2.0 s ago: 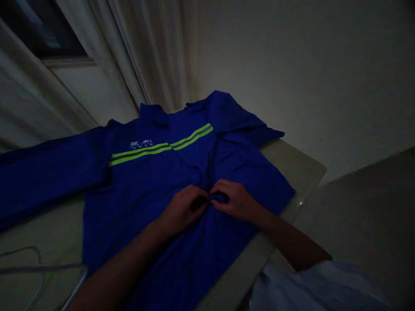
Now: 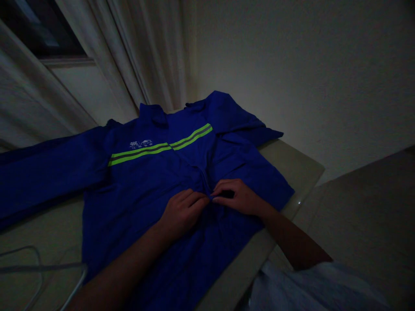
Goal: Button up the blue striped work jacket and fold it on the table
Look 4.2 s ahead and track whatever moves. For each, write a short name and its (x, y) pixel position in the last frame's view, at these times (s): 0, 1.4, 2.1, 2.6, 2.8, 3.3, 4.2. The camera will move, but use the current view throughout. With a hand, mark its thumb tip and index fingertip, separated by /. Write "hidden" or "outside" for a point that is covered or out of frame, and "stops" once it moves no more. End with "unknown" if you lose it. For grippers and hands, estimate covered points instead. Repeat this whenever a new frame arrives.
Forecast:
left hand: (202, 203)/(209, 203) (205, 202)/(209, 199) (191, 193)/(199, 188) (192, 183)/(194, 180) (193, 180)/(194, 180) (191, 184)/(198, 180) (188, 179)/(190, 177)
right hand: (212, 201)/(212, 199) (212, 203)/(213, 205) (203, 196)/(203, 185) (203, 178)/(198, 172) (198, 177)/(193, 176) (198, 171)/(194, 171) (197, 179)/(193, 181)

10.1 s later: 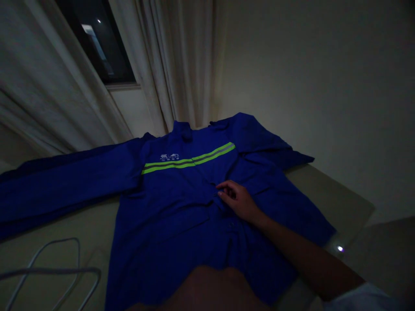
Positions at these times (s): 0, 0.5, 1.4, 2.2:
blue work jacket with green stripes: (211, 206) (209, 195) (211, 204) (218, 228)
right hand: (219, 193)/(216, 189) (218, 193)/(215, 189) (220, 197)/(216, 183) (243, 264)/(244, 243)

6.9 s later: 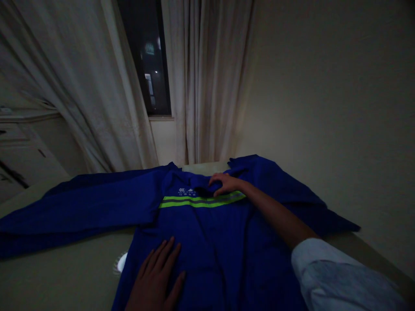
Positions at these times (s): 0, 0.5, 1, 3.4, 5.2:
blue work jacket with green stripes: (211, 242) (216, 257) (219, 252) (223, 264) outside
left hand: (179, 271)/(180, 243) (179, 269)/(178, 242) (181, 265)/(180, 242) (148, 257)/(134, 237) unknown
right hand: (212, 188)/(209, 179) (285, 184)/(282, 185) (292, 168)/(291, 163) unknown

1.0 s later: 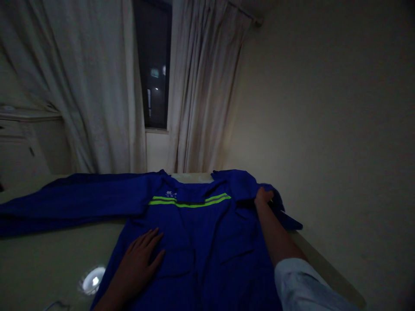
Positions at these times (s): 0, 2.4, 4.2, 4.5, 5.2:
blue work jacket with green stripes: (195, 242) (197, 255) (187, 285) (196, 295) (256, 199)
left hand: (162, 251)/(163, 234) (135, 241)/(123, 227) unknown

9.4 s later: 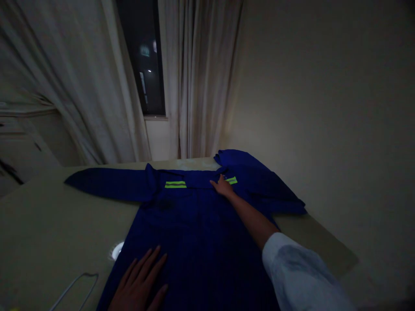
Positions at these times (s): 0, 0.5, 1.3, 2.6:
darker blue work jacket with green stripes: (195, 233) (197, 232) (201, 217) (206, 268)
left hand: (163, 283)/(169, 256) (162, 281)/(169, 254) (198, 182)/(197, 177) outside
right hand: (212, 179)/(218, 176) (199, 172)/(204, 171) (199, 175)/(199, 178) outside

